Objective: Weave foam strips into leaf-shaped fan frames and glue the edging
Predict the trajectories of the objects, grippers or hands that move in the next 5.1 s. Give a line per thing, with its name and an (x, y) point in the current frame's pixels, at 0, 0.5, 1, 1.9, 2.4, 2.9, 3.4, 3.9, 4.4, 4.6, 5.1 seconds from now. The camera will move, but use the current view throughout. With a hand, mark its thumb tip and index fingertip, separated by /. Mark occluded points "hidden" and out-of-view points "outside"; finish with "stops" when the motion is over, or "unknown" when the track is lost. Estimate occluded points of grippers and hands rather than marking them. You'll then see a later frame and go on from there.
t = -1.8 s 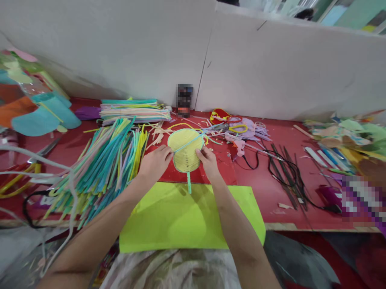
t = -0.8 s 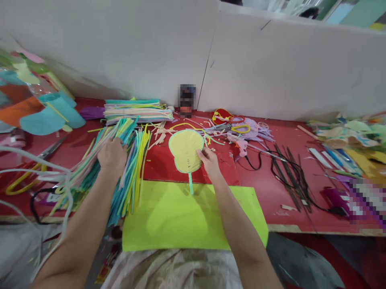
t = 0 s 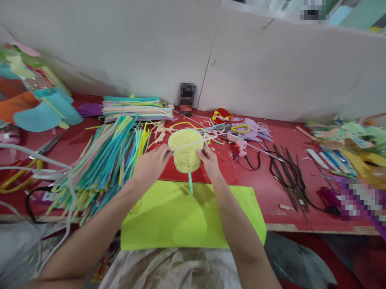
left hand: (168, 153)/(167, 153) (176, 153)/(174, 154) (175, 153)/(172, 153) (120, 144)/(117, 144) (169, 152)/(170, 153) (165, 149)/(167, 149) (166, 149)/(168, 150) (131, 143)/(128, 144) (126, 153)/(113, 145) (127, 157)/(118, 148) (136, 159)/(130, 150)

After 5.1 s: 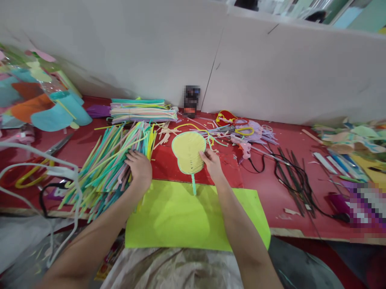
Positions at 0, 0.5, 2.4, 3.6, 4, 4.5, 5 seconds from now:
yellow woven fan with green handle: (189, 153) (192, 153) (194, 145) stops
bundle of pastel pipe cleaners: (144, 113) (144, 113) (199, 130) (200, 129) (198, 134) (198, 134) (200, 131)
left hand: (141, 159)/(135, 151) (140, 132)/(139, 131) (192, 118)/(189, 113) (193, 119)/(195, 112) (191, 119)/(193, 109) (191, 118)/(195, 117) (192, 117)/(191, 110)
right hand: (201, 152)/(201, 156) (202, 152)/(203, 157) (202, 115)/(199, 115) (197, 121)/(199, 114) (200, 122)/(201, 118) (200, 120)/(202, 117) (203, 120)/(204, 114)

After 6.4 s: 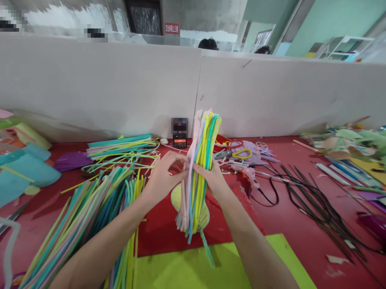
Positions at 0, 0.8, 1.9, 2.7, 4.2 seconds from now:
bundle of pastel pipe cleaners: (197, 173) (205, 179) (191, 177) (189, 170) (188, 168)
left hand: (187, 170)/(188, 163) (188, 166)/(187, 173) (190, 178)/(190, 167) (181, 160)/(183, 159) (182, 163)/(183, 158)

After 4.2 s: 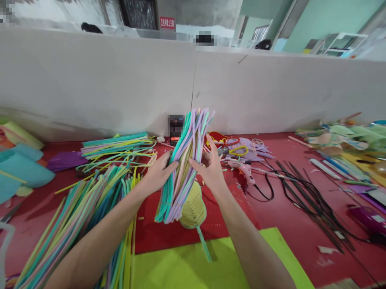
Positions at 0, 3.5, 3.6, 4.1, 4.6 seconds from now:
yellow woven fan with green handle: (191, 206) (195, 194) (194, 194) (195, 198) (195, 198)
bundle of pastel pipe cleaners: (184, 165) (161, 149) (164, 153) (174, 159) (174, 160)
mint green pipe cleaner: hidden (210, 166) (212, 166) (222, 188) (222, 188)
left hand: (178, 161)/(179, 156) (161, 151)/(158, 143) (165, 151)/(163, 143) (174, 157)/(173, 150) (177, 161)/(174, 154)
right hand: (192, 159)/(208, 137) (198, 165)/(197, 171) (199, 167)/(201, 172) (186, 163)/(189, 161) (185, 166)/(183, 166)

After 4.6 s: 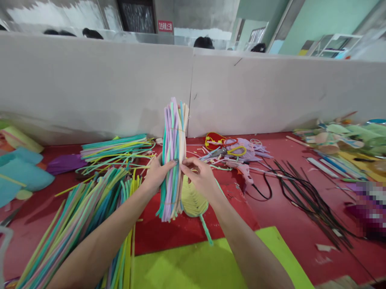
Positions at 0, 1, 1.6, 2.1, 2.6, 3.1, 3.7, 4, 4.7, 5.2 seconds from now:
bundle of pastel pipe cleaners: (173, 161) (167, 156) (160, 153) (160, 163) (161, 164) (181, 171) (183, 168) (188, 164) stops
cream pipe cleaner: (183, 153) (174, 149) (221, 145) (224, 138) (206, 138) (196, 157) (201, 167) (202, 165) (203, 162) (203, 160)
left hand: (176, 162)/(173, 155) (176, 164)/(174, 158) (170, 162)/(169, 154) (155, 172)/(171, 163) (158, 162)/(170, 162) (176, 160)/(181, 159) (177, 164)/(181, 155) (183, 169)/(181, 153) (179, 166)/(176, 152) (183, 168)/(179, 153)
right hand: (183, 166)/(182, 166) (182, 169)/(180, 168) (221, 149)/(221, 152) (224, 147)/(223, 148) (209, 152)/(210, 153) (186, 163)/(194, 168) (186, 165)/(188, 165) (190, 162)/(192, 163) stops

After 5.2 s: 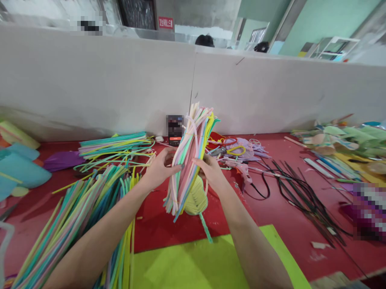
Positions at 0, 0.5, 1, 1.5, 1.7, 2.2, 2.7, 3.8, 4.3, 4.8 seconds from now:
bundle of pastel pipe cleaners: (189, 161) (185, 163) (181, 160) (183, 158) (184, 159) (186, 159) (185, 165) hidden (121, 151) (121, 151)
cream pipe cleaner: (204, 159) (203, 161) (196, 153) (197, 156) (195, 153) (200, 154) (202, 152) (234, 171) (196, 180) (195, 183)
pink pipe cleaner: hidden hidden hidden hidden hidden (187, 163) (188, 168) (213, 180) (238, 179) (238, 177)
left hand: (183, 167)/(180, 152) (180, 164)/(181, 154) (175, 164)/(172, 157) (178, 166)/(175, 155) (178, 165)/(176, 157) (183, 163)/(178, 154) (183, 167)/(179, 152) unknown
right hand: (192, 159)/(194, 162) (191, 157)/(194, 155) (184, 163)/(187, 161) (186, 161)/(189, 166) (188, 162)/(189, 167) (189, 159)/(191, 164) (192, 157)/(193, 162) (223, 171)/(224, 174) (223, 179)/(224, 182) (222, 179)/(221, 183)

